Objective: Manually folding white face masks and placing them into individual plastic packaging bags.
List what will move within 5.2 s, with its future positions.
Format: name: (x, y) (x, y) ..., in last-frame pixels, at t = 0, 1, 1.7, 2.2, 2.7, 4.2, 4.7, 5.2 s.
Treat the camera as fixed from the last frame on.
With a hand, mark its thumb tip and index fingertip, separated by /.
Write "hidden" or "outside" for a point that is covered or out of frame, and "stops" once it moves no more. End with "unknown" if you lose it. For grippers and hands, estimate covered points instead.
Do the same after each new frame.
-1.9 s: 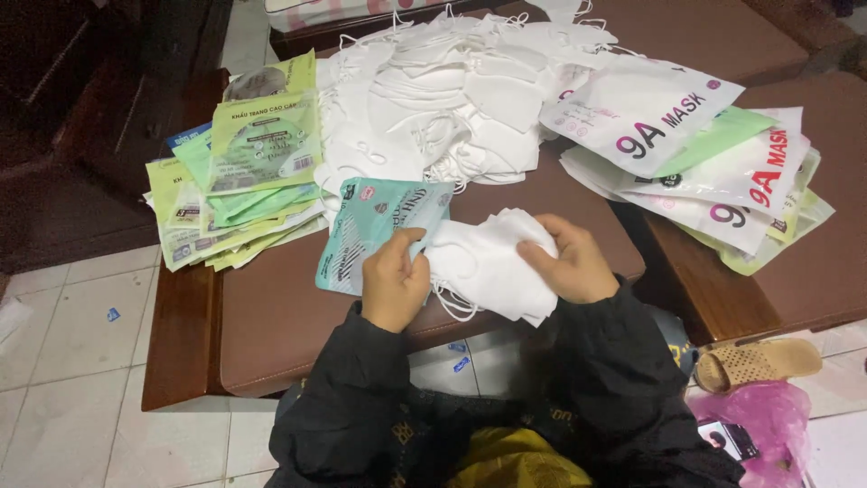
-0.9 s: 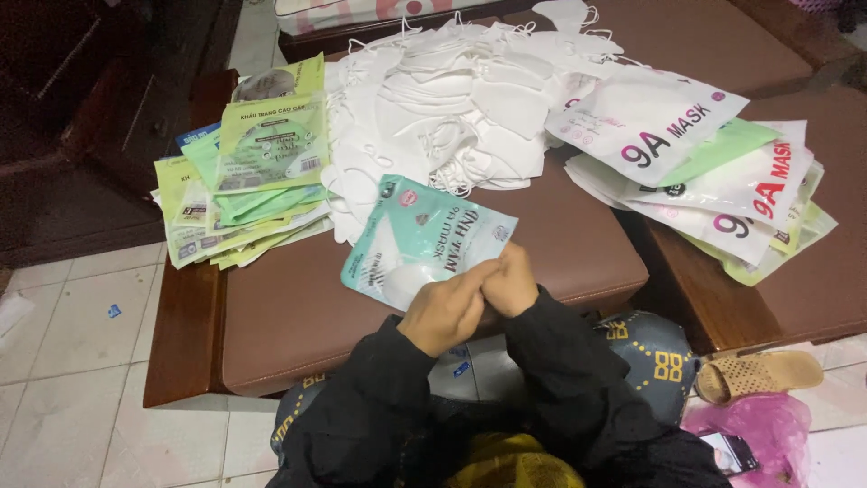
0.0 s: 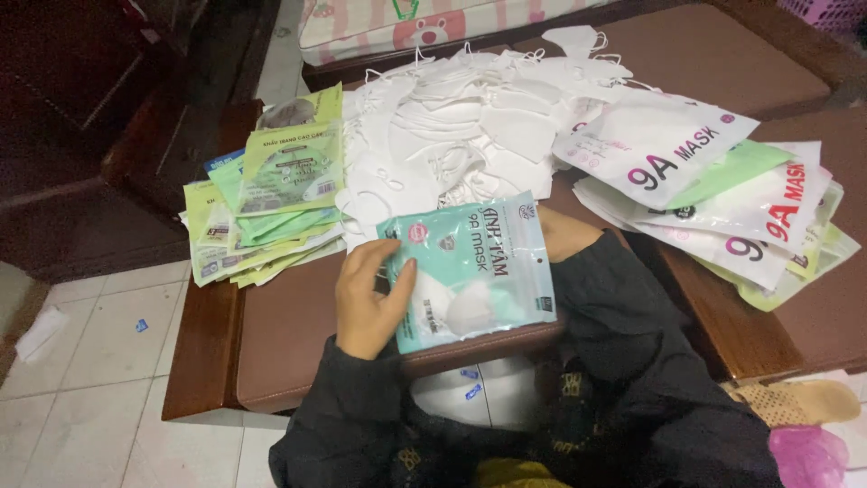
teal plastic mask bag: (467, 271) (418, 258) (439, 271) (442, 271) (443, 280) (451, 268) (432, 302) (454, 272)
left hand: (408, 262)/(398, 243) (347, 237)/(352, 239) (395, 228)/(395, 235) (411, 235)/(408, 237) (405, 233)/(407, 238) (444, 258)/(453, 257) (433, 276)/(448, 267) (444, 264)/(426, 253)
right hand: (486, 270)/(489, 266) (481, 211)/(478, 197) (456, 225)/(460, 224) (463, 222)/(463, 218) (464, 218)/(464, 216) (492, 186)/(480, 190) (467, 224)/(455, 217) (471, 231)/(471, 213)

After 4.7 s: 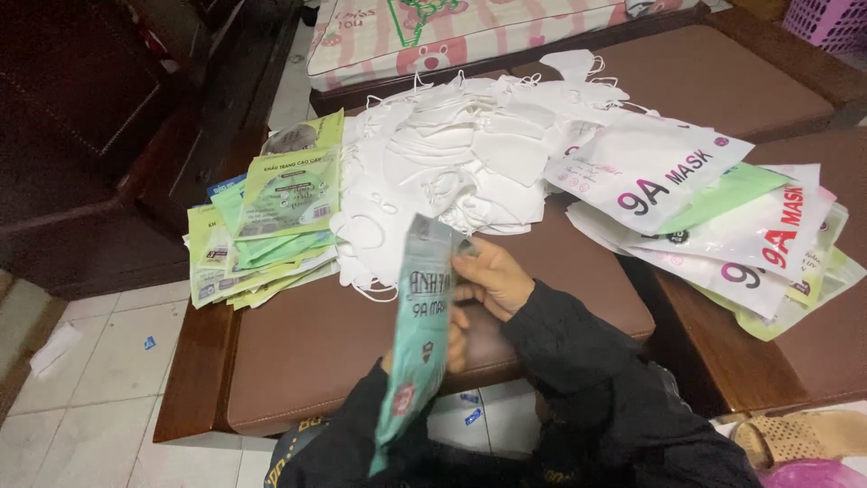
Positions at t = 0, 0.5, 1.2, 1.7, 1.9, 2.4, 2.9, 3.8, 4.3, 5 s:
teal plastic mask bag: (423, 332) (443, 303) (450, 287) (673, 149) (663, 167) (675, 169) stops
bunch of white face masks: hidden hidden hidden (380, 239) (380, 239) (380, 239) (373, 242) (405, 238) (340, 214) (314, 204)
white face mask: hidden hidden hidden hidden hidden hidden hidden hidden (400, 237) (393, 212)
left hand: (422, 307)/(437, 298) (427, 299)/(412, 286) (412, 296)/(409, 291) (412, 299)/(418, 294) (405, 298)/(411, 293) (367, 291)/(371, 285) (354, 293)/(357, 286) (388, 201)/(382, 182) (299, 208)/(296, 190) (284, 210)/(280, 193)
right hand: (448, 260)/(437, 252) (452, 267)/(454, 247) (478, 223)/(472, 221) (732, 164)/(737, 159) (732, 166)/(852, 172) (444, 276)/(426, 265) (413, 251)/(406, 247) (412, 183)/(402, 177) (436, 237)/(406, 218) (431, 189)/(421, 182)

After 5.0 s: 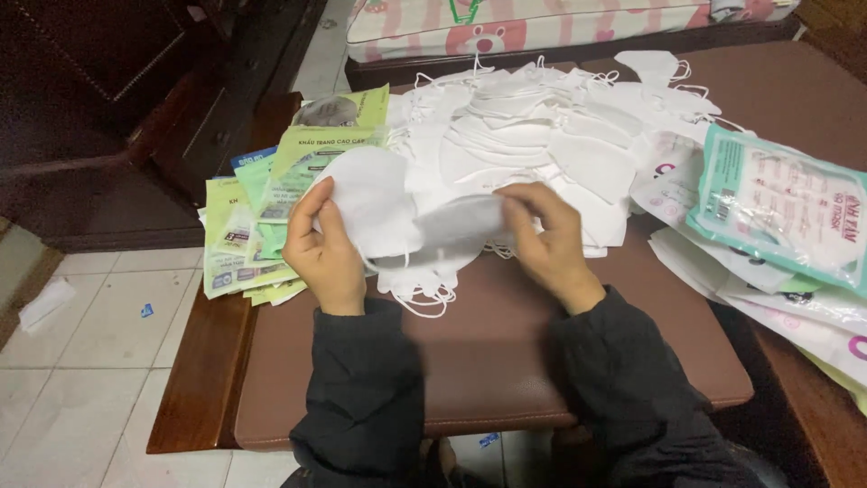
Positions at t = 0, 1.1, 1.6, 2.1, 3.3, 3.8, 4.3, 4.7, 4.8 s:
bunch of white face masks: (368, 203) (421, 211) (452, 213) (447, 207) (395, 197) (466, 246) (472, 241) (357, 202) (355, 203)
white face mask: (458, 222) (509, 246) (462, 295) (472, 313) (474, 302) (471, 246) hidden hidden hidden
left hand: (330, 203)/(327, 183) (377, 195)/(388, 186) (400, 199)/(409, 188) (395, 198)/(406, 188) (342, 201)/(354, 190) (434, 208)/(433, 203) (459, 223)/(444, 177) (332, 204)/(324, 188) (329, 204)/(321, 189)
right hand: (508, 201)/(497, 190) (528, 192)/(521, 175) (472, 247)/(464, 217) (454, 296)/(445, 240) (471, 252)/(470, 243) (501, 194)/(508, 193) (506, 187)/(511, 187) (494, 233)/(475, 210) (495, 249)/(467, 220)

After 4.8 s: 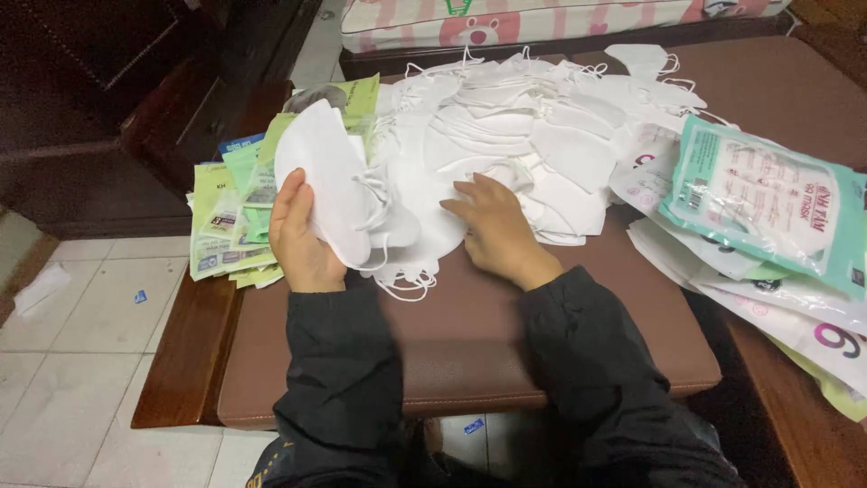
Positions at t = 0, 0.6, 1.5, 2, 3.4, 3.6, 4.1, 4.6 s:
bunch of white face masks: (332, 187) (312, 177) (333, 188) (324, 183) (336, 180) (319, 177) (464, 247) (423, 233)
white face mask: (427, 217) (448, 178) hidden hidden hidden hidden hidden hidden
white face mask: hidden hidden (424, 219) (424, 219) (420, 225) (461, 187) hidden hidden
left hand: (307, 188)/(299, 174) (300, 190)/(292, 175) (308, 191)/(270, 162) (300, 196)/(291, 176) (313, 193)/(311, 175) (304, 196)/(300, 177) (395, 201)/(427, 211) (400, 200)/(404, 209)
right hand: (474, 236)/(447, 207) (496, 180)/(504, 141) (469, 242)/(443, 217) (471, 235)/(449, 209) (462, 208)/(462, 203) (502, 175)/(500, 169) (475, 200)/(477, 192) (468, 192)/(470, 179)

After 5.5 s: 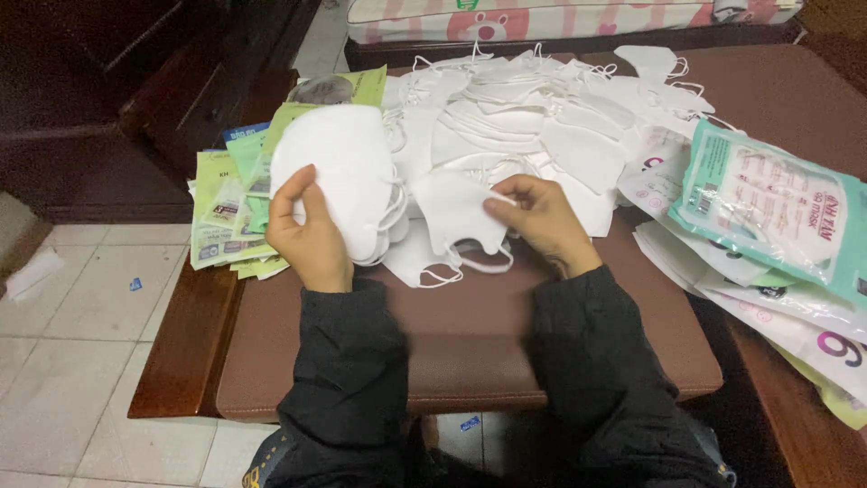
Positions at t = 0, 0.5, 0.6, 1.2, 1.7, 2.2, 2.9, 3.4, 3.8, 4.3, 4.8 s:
bunch of white face masks: (339, 179) (417, 214) (382, 194) (333, 176) (424, 220) (414, 212) (411, 218) (422, 219) (418, 228) (400, 209) (404, 213)
white face mask: (461, 211) (420, 217) hidden hidden hidden hidden hidden hidden hidden hidden hidden
white face mask: (417, 258) (417, 258) (417, 258) (439, 227) (431, 225) hidden hidden hidden hidden hidden hidden
white face mask: hidden hidden hidden hidden (582, 160) (580, 152) (491, 183) (482, 191) (469, 203) hidden hidden
white face mask: hidden hidden hidden hidden hidden hidden hidden hidden hidden (570, 183) (536, 200)
left hand: (312, 189)/(310, 171) (390, 190)/(392, 195) (348, 179)/(350, 198) (303, 187)/(297, 169) (418, 188)/(413, 188) (391, 181)/(389, 182) (387, 185)/(385, 184) (394, 187)/(391, 186) (395, 184)/(403, 188) (366, 180)/(367, 179) (374, 182)/(373, 183)
right hand: (484, 208)/(487, 197) (461, 199)/(470, 176) (464, 192)/(473, 172) (467, 218)/(464, 205) (449, 212)/(455, 192) (558, 189)/(568, 156) (538, 184)/(527, 177) (513, 185)/(545, 152) (501, 184)/(522, 153) (530, 212)/(555, 169) (545, 174)/(553, 144)

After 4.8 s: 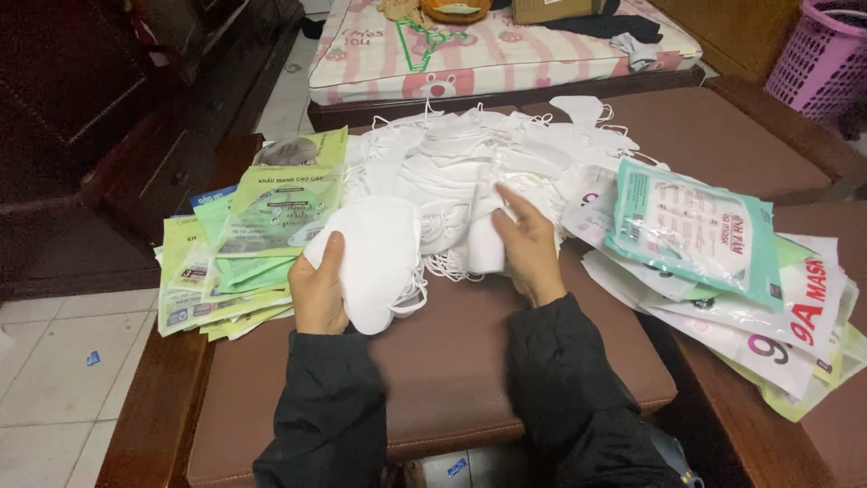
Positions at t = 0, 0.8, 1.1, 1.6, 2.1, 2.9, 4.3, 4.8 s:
bunch of white face masks: (371, 258) (381, 258) (401, 257) (399, 252) (403, 255) (424, 292) (414, 274) (415, 274)
white face mask: (490, 236) (475, 190) (407, 229) hidden hidden hidden hidden hidden
white face mask: hidden hidden (528, 233) (519, 211) (524, 202) (433, 271) hidden hidden
white face mask: hidden hidden hidden hidden hidden hidden (486, 288) (448, 235)
left hand: (340, 232)/(340, 233) (351, 233)/(352, 236) (363, 233)/(368, 228) (371, 228)/(367, 223) (378, 229)/(376, 223) (410, 251)/(406, 255) (398, 240)/(395, 240) (396, 229)/(398, 226)
right hand: (495, 212)/(500, 186) (492, 209)/(496, 210) (433, 246)/(432, 245) (515, 219)/(534, 201) (523, 222)/(553, 183) (459, 241)/(477, 202) (488, 262)/(491, 251) (497, 216)/(492, 222)

